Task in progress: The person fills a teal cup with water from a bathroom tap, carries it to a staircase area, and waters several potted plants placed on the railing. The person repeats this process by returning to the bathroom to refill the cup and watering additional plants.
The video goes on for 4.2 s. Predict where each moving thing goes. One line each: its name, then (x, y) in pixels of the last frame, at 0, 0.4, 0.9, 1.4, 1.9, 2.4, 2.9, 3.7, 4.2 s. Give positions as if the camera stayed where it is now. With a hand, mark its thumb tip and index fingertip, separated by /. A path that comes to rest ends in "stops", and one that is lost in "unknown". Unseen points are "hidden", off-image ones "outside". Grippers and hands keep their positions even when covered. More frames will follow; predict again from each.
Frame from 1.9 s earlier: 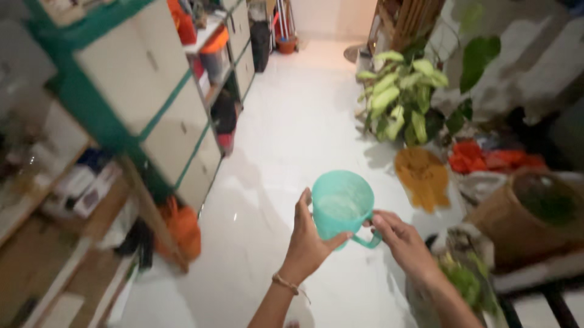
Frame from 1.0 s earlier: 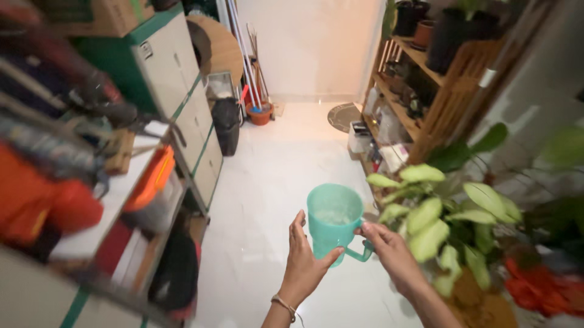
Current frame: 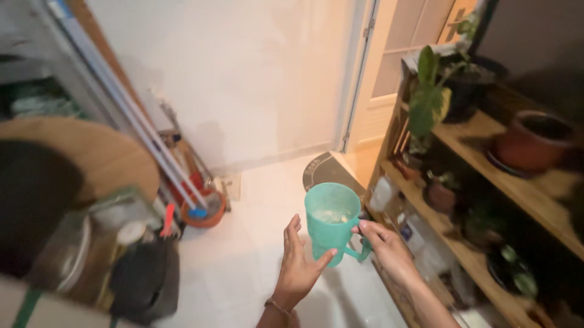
teal plastic cup with handle: (332, 221) (338, 127) (372, 87) (418, 82) (459, 78) (493, 84) (568, 103) outside outside
left hand: (335, 252)/(295, 213) (338, 134)/(320, 115) (367, 92)/(361, 77) (406, 81)/(414, 71) (442, 79)/(453, 67) (477, 80)/(490, 72) (561, 77)/(575, 73) outside outside
right hand: (364, 223)/(353, 230) (363, 137)/(355, 142) (383, 98)/(378, 101) (416, 92)/(417, 97) (454, 89)/(455, 96) (490, 92)/(492, 100) (570, 105)/(566, 110) outside outside

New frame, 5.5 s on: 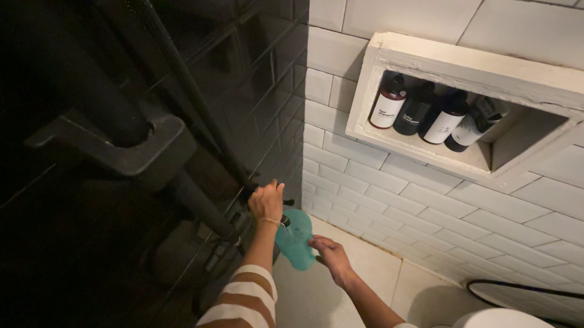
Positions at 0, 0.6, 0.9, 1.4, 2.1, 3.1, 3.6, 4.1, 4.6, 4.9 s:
black tap handle: (276, 197) (275, 198) (273, 199) (274, 199) (273, 199) (267, 190) stops

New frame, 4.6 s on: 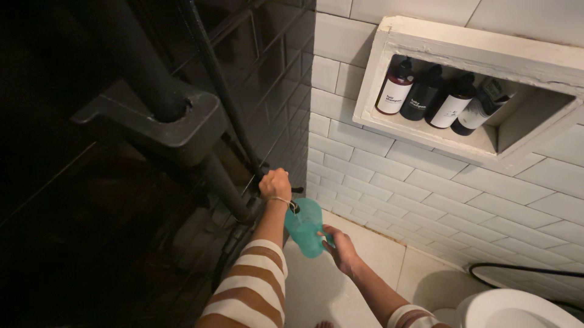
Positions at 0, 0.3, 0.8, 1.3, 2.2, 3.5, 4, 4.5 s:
right hand: (326, 228)/(320, 228) (325, 228)/(319, 228) (320, 233)/(321, 227) (323, 235)/(320, 228) (322, 237)/(321, 229) stops

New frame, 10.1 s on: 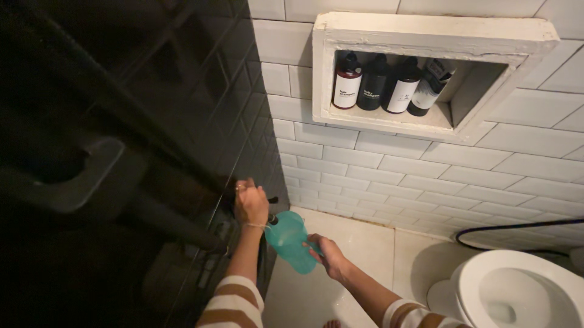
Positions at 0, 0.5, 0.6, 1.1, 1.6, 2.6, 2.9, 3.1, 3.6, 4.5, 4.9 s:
teal plastic cup with handle: (290, 241) (288, 238) (294, 240) (438, 291) outside hidden hidden hidden outside outside outside
black tap handle: (254, 194) (267, 195) (267, 195) hidden hidden hidden hidden hidden hidden hidden hidden
left hand: (261, 187)/(255, 185) (271, 192)/(265, 185) (269, 195)/(263, 189) (385, 307)/(385, 253) outside unknown
right hand: (312, 237)/(306, 238) (314, 239)/(306, 239) (319, 242)/(310, 242) (476, 327)/(458, 309) outside unknown

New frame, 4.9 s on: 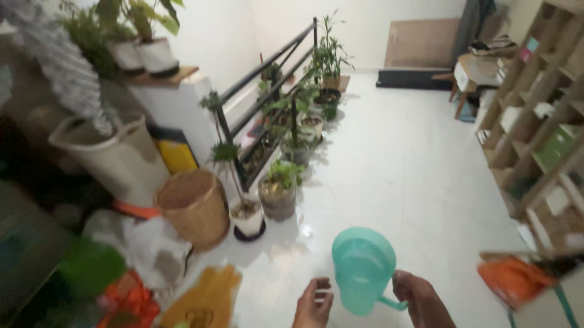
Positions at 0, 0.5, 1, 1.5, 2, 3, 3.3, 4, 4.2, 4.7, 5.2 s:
teal plastic cup with handle: (363, 270) (346, 148) (325, 91) (285, 42) (239, 41) (249, 127) (250, 133) (252, 135) (254, 134) (262, 123) (268, 114)
left hand: (332, 292)/(327, 278) (326, 174)/(322, 170) (310, 108)/(307, 106) (270, 71)/(267, 69) (242, 81)/(239, 86) (235, 83)/(237, 88) (235, 83)/(236, 88) (235, 82)/(237, 87) (235, 84)/(237, 89) stops
right hand: (400, 267)/(408, 283) (368, 147)/(367, 150) (341, 83)/(344, 88) (298, 35)/(299, 36) (240, 26)/(243, 31) (247, 122)/(249, 126) (248, 130)/(252, 131) (248, 133)/(253, 134) (251, 132)/(257, 132) (260, 121)/(265, 120) (264, 115)/(270, 111)

